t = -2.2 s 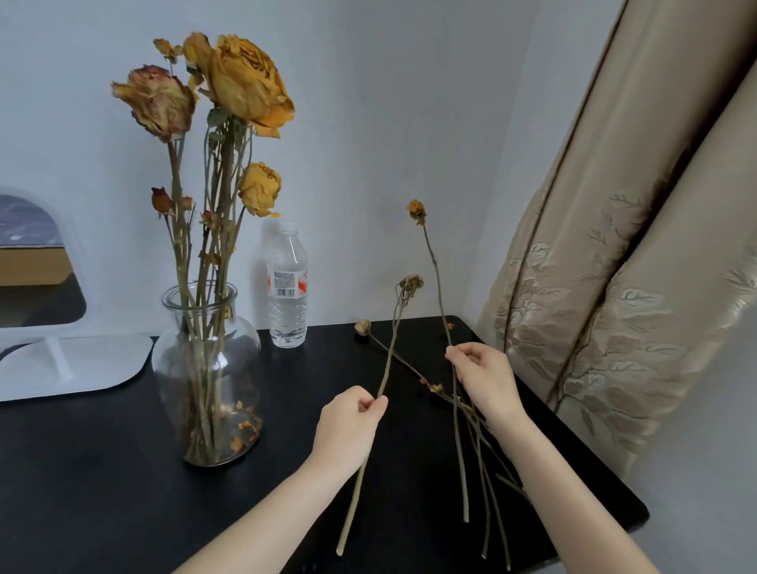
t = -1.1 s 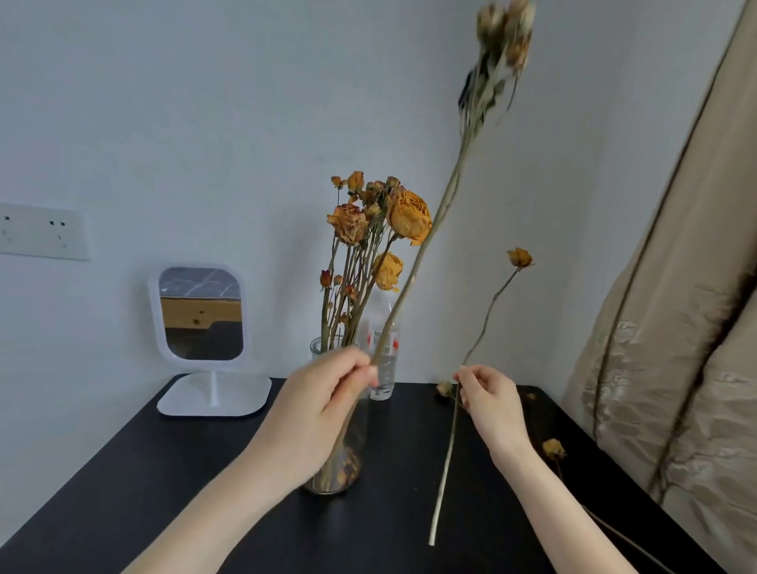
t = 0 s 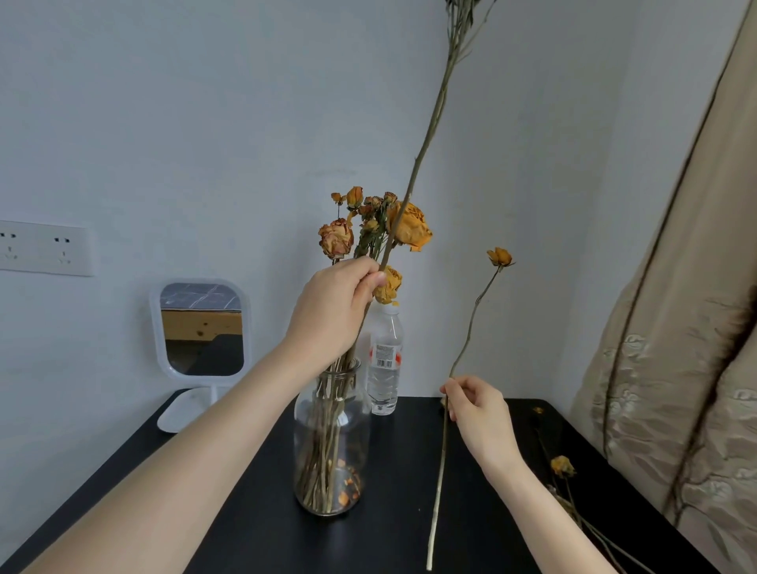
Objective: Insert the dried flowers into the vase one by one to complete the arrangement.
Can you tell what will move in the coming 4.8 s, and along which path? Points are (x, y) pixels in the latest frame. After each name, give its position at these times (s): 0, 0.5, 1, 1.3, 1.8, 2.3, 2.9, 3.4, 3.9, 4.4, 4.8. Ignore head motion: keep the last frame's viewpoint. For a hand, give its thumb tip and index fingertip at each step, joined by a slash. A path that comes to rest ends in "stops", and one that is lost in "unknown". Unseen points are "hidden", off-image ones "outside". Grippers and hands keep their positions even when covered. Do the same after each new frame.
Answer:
leafy dried stem with pale bud cluster: (415, 172) (381, 195) (363, 248) (369, 250) (355, 325) (325, 324) stops
long-stemmed dried yellow rose: (448, 388) (440, 389) (436, 391) (434, 392) (433, 393) (438, 366) (464, 238) (410, 231) (410, 220) (440, 220) (486, 227)
left hand: (381, 269)/(379, 283) (352, 283)/(359, 298) (354, 324)/(346, 344) (363, 297)/(360, 314) (363, 306)/(354, 302) (360, 383)/(307, 352) (358, 386)/(330, 358) (352, 392)/(341, 363) (350, 394)/(340, 363) (362, 364)/(337, 338) (363, 345)/(348, 323)
right hand: (449, 379)/(439, 386) (440, 383)/(430, 392) (434, 383)/(425, 393) (432, 385)/(423, 393) (431, 387)/(423, 396) (440, 358)/(426, 364) (449, 249)/(435, 259) (392, 259)/(381, 270) (393, 256)/(380, 267) (418, 257)/(403, 268) (463, 256)/(447, 265)

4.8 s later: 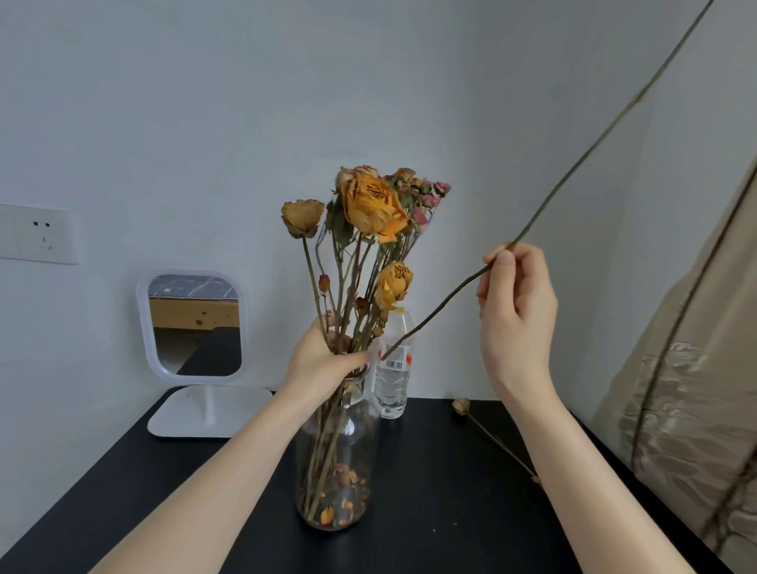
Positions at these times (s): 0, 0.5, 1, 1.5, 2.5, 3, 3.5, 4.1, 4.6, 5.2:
long-stemmed dried yellow rose: (535, 218) (470, 222) (388, 320) (380, 326) (374, 348) stops
short-stemmed dried yellow rose: (609, 537) (609, 537) (609, 537) (609, 537) (609, 537) (609, 537) outside (606, 566) (522, 530) (515, 538)
short dried sprig with small buds: hidden hidden hidden hidden hidden hidden (657, 549) (657, 549) (659, 560) (670, 538)
left hand: (376, 350)/(359, 324) (361, 341)/(359, 328) (361, 342)/(363, 329) (360, 340)/(359, 328) (347, 386)/(311, 347) (502, 550)/(506, 534) (620, 560)/(601, 567) (601, 539)/(598, 563) (520, 497)/(518, 515) (514, 506)/(512, 521)
right hand: (502, 252)/(484, 263) (440, 268)/(424, 278) (372, 327)/(369, 342) (384, 291)/(391, 295) (404, 360)/(406, 357) (531, 496)/(526, 489) (613, 532)/(617, 531) (617, 519)/(612, 524) (588, 536)/(601, 540) (603, 501)/(606, 515)

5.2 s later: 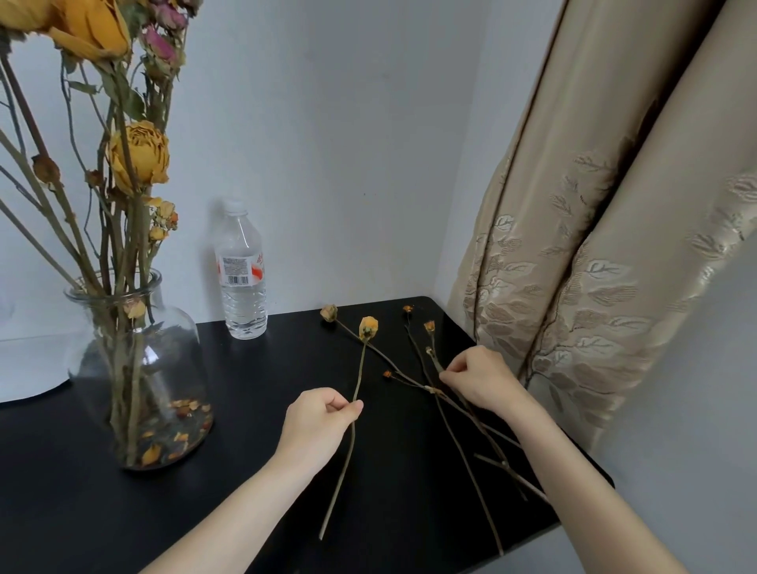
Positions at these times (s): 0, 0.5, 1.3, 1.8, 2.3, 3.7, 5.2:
clear glass vase: (140, 376) (140, 376) (140, 376) (140, 376) (140, 376) (140, 376) (128, 386)
short-stemmed dried yellow rose: (354, 424) (322, 415) hidden outside outside outside hidden
short dried sprig with small buds: (458, 393) (435, 339) (225, 343) (5, 373) outside outside outside
left hand: (358, 395)/(357, 409) (331, 385)/(333, 406) outside outside outside (6, 190)/(47, 200) (150, 320)/(116, 279)
right hand: (441, 372)/(442, 383) (434, 301)/(430, 305) (301, 302)/(301, 304) (227, 300)/(223, 312) (202, 312)/(198, 323) (207, 320)/(201, 330) (213, 258)/(201, 267)

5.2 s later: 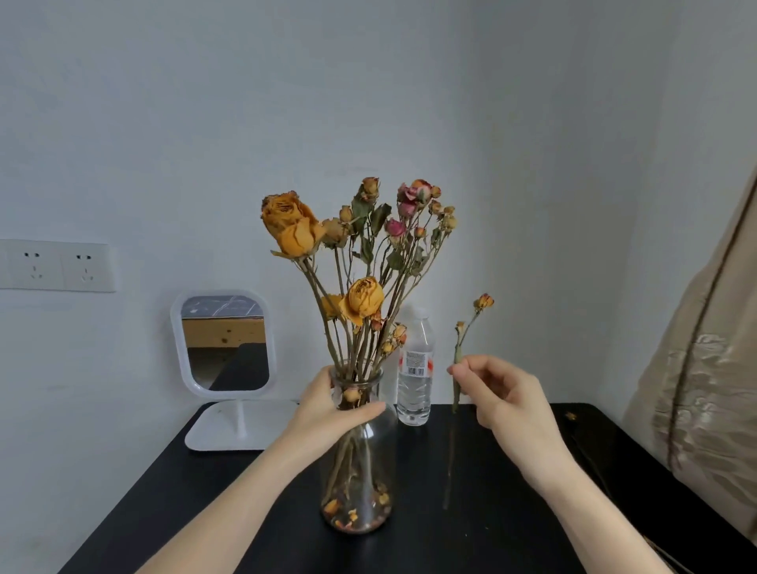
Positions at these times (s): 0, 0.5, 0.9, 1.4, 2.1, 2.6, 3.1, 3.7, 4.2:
clear glass vase: (358, 456) (361, 456) (361, 453) (362, 455) (360, 457) (362, 456) (358, 455) (358, 450) (358, 428)
short dried sprig with small buds: (455, 393) (460, 296) (413, 305) (373, 340) (360, 363) (359, 354) (359, 367) hidden hidden
left hand: (385, 405)/(363, 370) (384, 397)/(359, 370) (380, 400)/(368, 375) (378, 404)/(368, 378) (382, 405)/(366, 373) (380, 399)/(360, 381) (380, 392)/(358, 374) (377, 394)/(357, 365) (406, 479)/(396, 461)
right hand: (454, 366)/(445, 372) (465, 283)/(457, 291) (415, 293)/(412, 298) (365, 327)/(364, 326) (355, 343)/(359, 345) (356, 326)/(358, 325) (357, 350)/(362, 341) (411, 387)/(418, 401) (520, 465)/(521, 475)

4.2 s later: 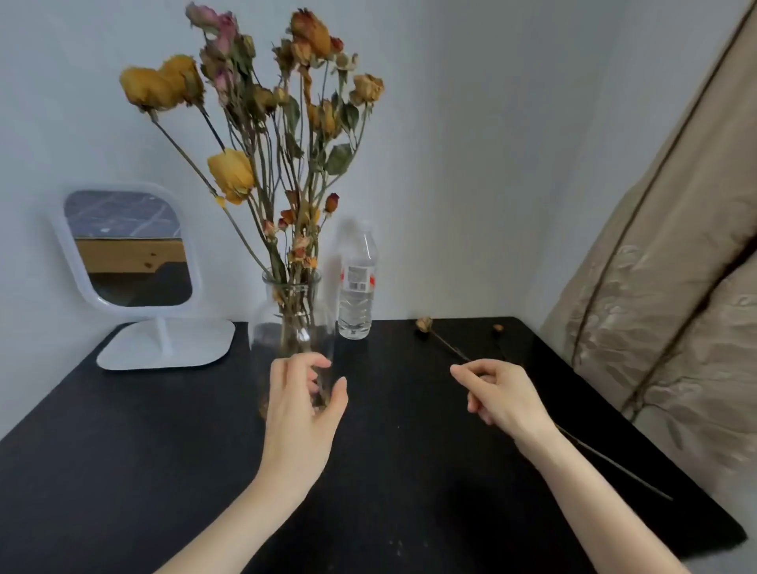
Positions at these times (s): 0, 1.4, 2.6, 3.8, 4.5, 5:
forked dried twig with tiny orange bud: hidden (584, 447) (436, 320) (351, 180) (314, 229) (312, 231)
thin dried stem with one orange bud: hidden (554, 442) (406, 245) (339, 222) (331, 232) (342, 240)
left hand: (342, 382)/(333, 366) (551, 442)/(538, 447) (376, 317)/(376, 329) (303, 364)/(301, 367) (297, 370)/(294, 373) (303, 375)/(302, 379)
right hand: (452, 365)/(452, 374) (562, 431)/(568, 434) (433, 289)/(429, 308) (350, 170)/(341, 171) (309, 225)/(304, 232) (309, 232)/(302, 238)

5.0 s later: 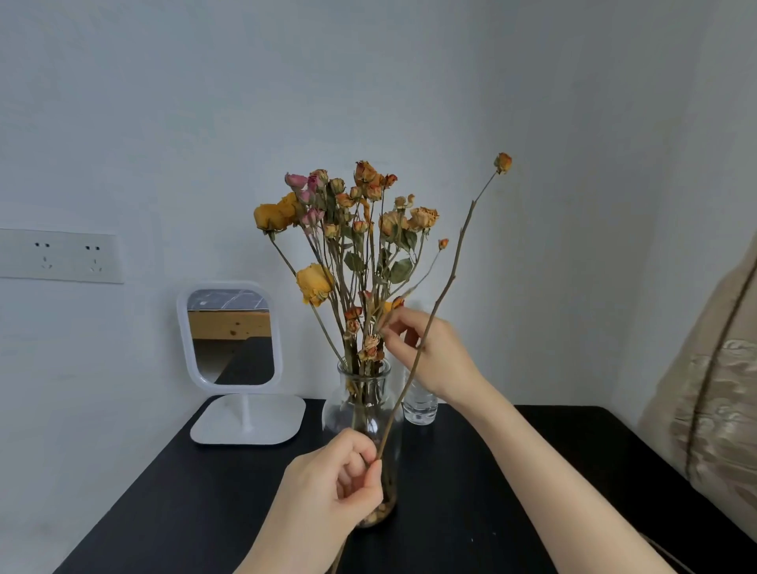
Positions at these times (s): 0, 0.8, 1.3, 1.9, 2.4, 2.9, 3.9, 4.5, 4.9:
clear glass vase: (367, 428) (367, 428) (367, 428) (364, 432) (366, 468) (361, 467) (361, 469) (344, 466) (343, 461)
forked dried twig with tiny orange bud: (384, 325) (384, 324) (385, 340) (315, 343) stops
thin dried stem with one orange bud: (419, 353) (418, 357) (426, 360) (415, 361) (393, 353) (385, 304) (380, 291) (330, 239) (349, 201)
left hand: (376, 474)/(376, 482) (377, 479)/(379, 486) (384, 482)/(386, 492) (375, 482)/(378, 491) (372, 475)/(373, 480) (350, 464)/(358, 466) (356, 435)/(358, 435) (325, 371)/(325, 369) (344, 331)/(347, 333)
right hand: (383, 328)/(376, 333) (380, 331)/(377, 342) (384, 347)/(381, 338) (351, 396)/(361, 353) (329, 400)/(370, 351) (329, 399)/(353, 369) (331, 411)/(350, 375) (323, 407)/(348, 363) (315, 402)/(350, 369)

